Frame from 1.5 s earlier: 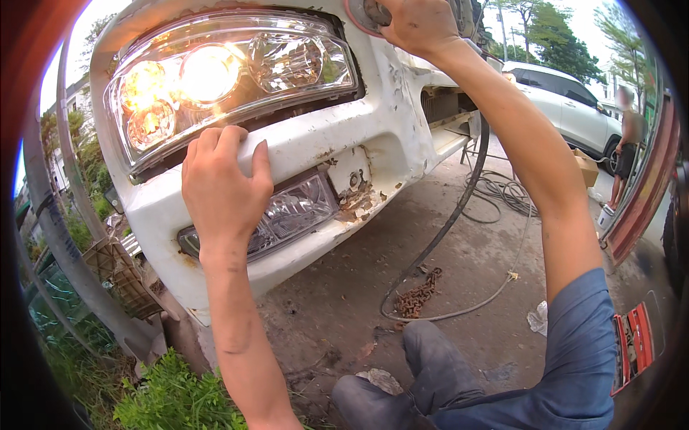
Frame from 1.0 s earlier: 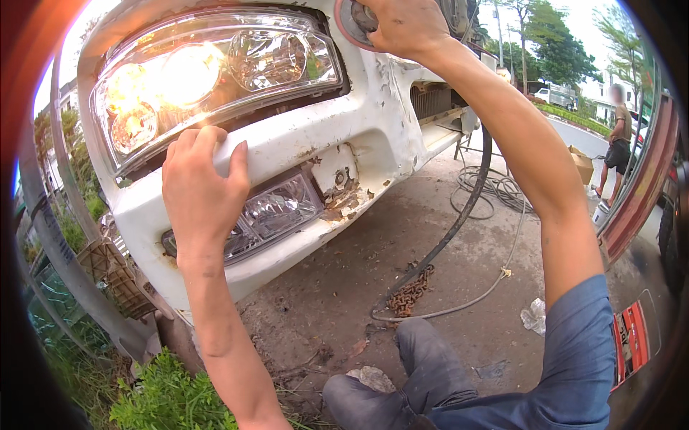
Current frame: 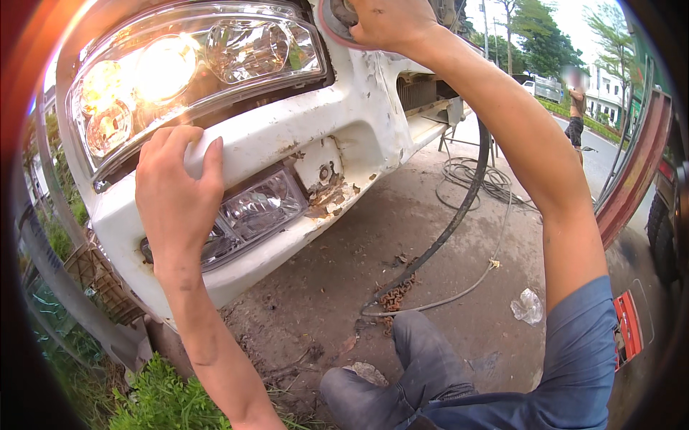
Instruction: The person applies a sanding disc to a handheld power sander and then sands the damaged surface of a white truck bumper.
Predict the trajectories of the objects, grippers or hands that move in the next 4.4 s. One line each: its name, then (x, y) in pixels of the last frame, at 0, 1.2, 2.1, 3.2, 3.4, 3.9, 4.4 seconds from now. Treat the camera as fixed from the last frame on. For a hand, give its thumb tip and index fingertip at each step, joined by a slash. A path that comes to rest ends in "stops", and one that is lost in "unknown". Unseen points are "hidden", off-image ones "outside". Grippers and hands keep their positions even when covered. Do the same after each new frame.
handheld power sander with pink pad: (344, 15) (362, 52) (367, 68) (378, 108) (394, 84) (392, 68) (382, 103)
left hand: (211, 143)/(195, 137) (207, 141)/(191, 139) (205, 138)/(189, 138) (213, 142)/(177, 139) (220, 147)/(184, 137) stops
right hand: (352, 16)/outside (376, 66)/(364, 47) (374, 77)/(352, 53) (379, 106)/(399, 87) (392, 86)/(413, 70) (385, 72)/(413, 54) (377, 106)/(398, 85)

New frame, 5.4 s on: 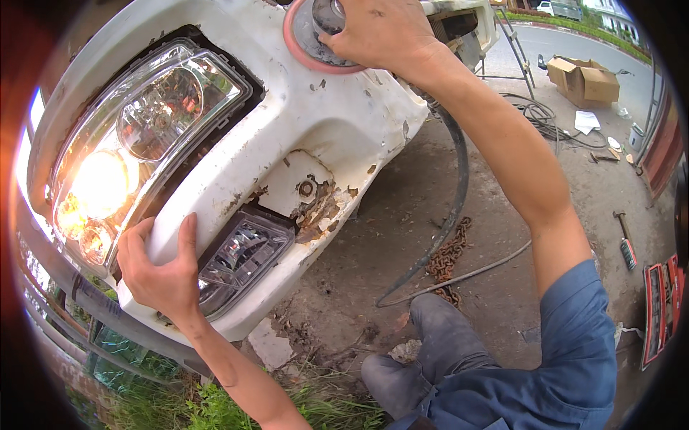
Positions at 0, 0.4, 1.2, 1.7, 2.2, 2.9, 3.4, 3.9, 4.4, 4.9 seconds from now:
handheld power sander with pink pad: (322, 27) (332, 27) (339, 32) (289, 15) (287, 14) (322, 22) (327, 22) (318, 15) (327, 11) (311, 8)
right hand: (340, 24)/outside (351, 28)/(341, 1) (348, 40)/(347, 4) outside outside (322, 14)/outside (314, 3)/outside outside outside outside

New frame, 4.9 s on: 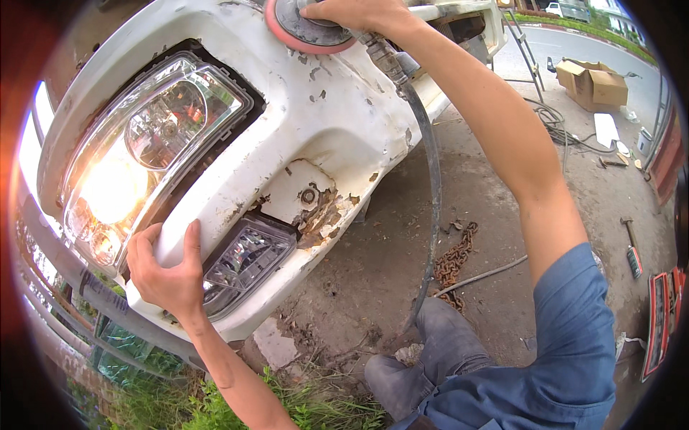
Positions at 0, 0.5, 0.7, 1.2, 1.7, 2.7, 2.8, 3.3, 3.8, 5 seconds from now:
handheld power sander with pink pad: (311, 19) (320, 31) (314, 19) (301, 9) (321, 9) outside outside (286, 19) (257, 60) (384, 109)
left hand: (186, 223)/(161, 230) (188, 224)/(164, 231) (194, 221)/(165, 229) (192, 222)/(163, 230) (197, 217)/(166, 227) (197, 222)/(166, 230) (195, 222)/(164, 230) (195, 219)/(163, 229) (200, 216)/(164, 222) (193, 217)/(162, 221)
right hand: (313, 2)/outside (325, 40)/(324, 6) (315, 4)/outside outside outside outside outside (295, 17)/outside (268, 53)/(247, 34) (375, 110)/(386, 77)

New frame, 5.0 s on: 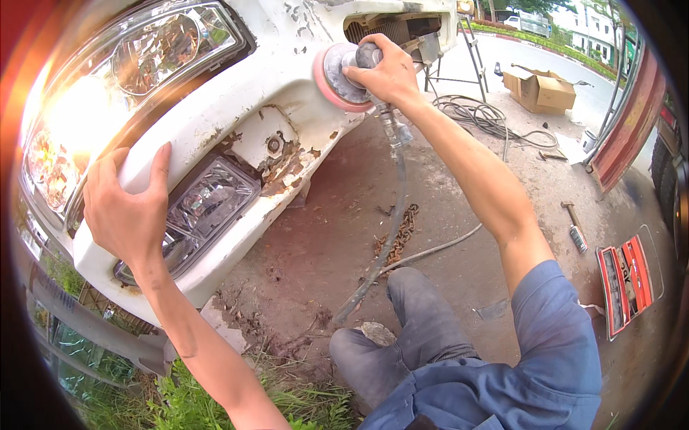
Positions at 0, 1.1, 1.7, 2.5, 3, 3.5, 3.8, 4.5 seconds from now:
handheld power sander with pink pad: (352, 73) (310, 87) (343, 50) (355, 33) (350, 29) (338, 38) (335, 11) (326, 6)
left hand: (160, 151)/(125, 156) (139, 155)/(113, 164) (130, 154)/(114, 162) (122, 161)/(111, 167) (118, 164)/(106, 169) (117, 164)/(108, 171) stops
right hand: (345, 72)/(358, 47) (309, 97)/(320, 65) (340, 51)/(358, 29) (359, 31)/(375, 13) (350, 26)/(366, 7) (342, 32)/(356, 10) (343, 9)/outside outside

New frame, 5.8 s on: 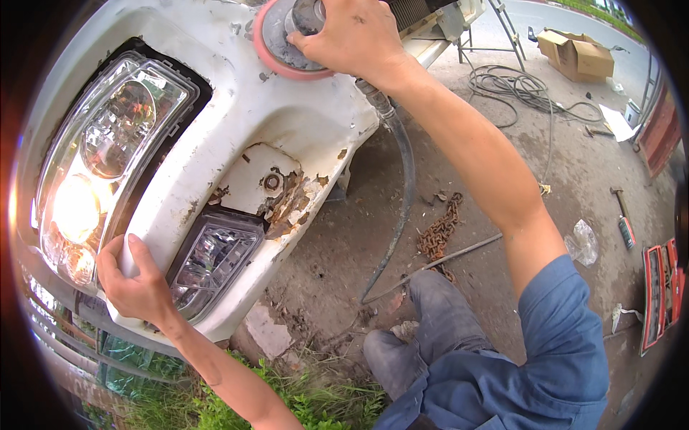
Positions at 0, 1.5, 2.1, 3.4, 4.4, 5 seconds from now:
handheld power sander with pink pad: (297, 32) (306, 4) (294, 1) (306, 7) (309, 6) (342, 26)
left hand: (128, 236)/(123, 240) (125, 242)/(122, 245) (122, 245)/(120, 247) (128, 252)/(120, 244) (119, 257)/(117, 251) (116, 258)/(113, 251)
right hand: (307, 26)/outside outside outside outside outside (344, 22)/outside

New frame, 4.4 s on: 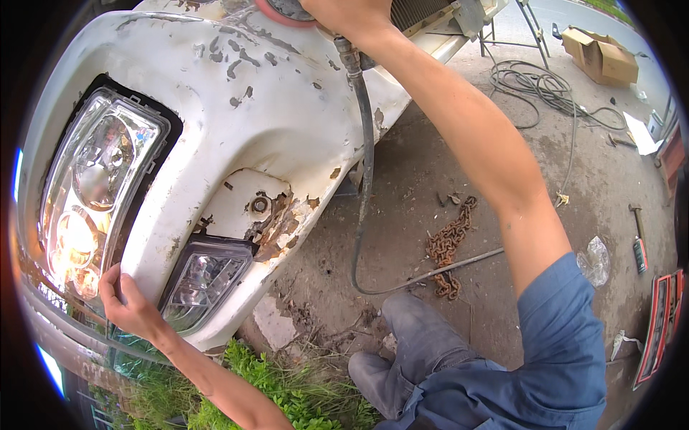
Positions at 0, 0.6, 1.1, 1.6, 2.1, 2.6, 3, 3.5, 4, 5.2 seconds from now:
handheld power sander with pink pad: (289, 9) (330, 28) (330, 23) (325, 19) (340, 31) (359, 48) (356, 39) (344, 33) (351, 41) (359, 65)
right hand: outside (333, 23)/outside (331, 21)/outside (326, 16)/outside (340, 31)/outside (358, 61)/(365, 27) (357, 44)/(364, 11) (346, 36)/(356, 3) (352, 42)/(363, 9) (353, 78)/(367, 43)

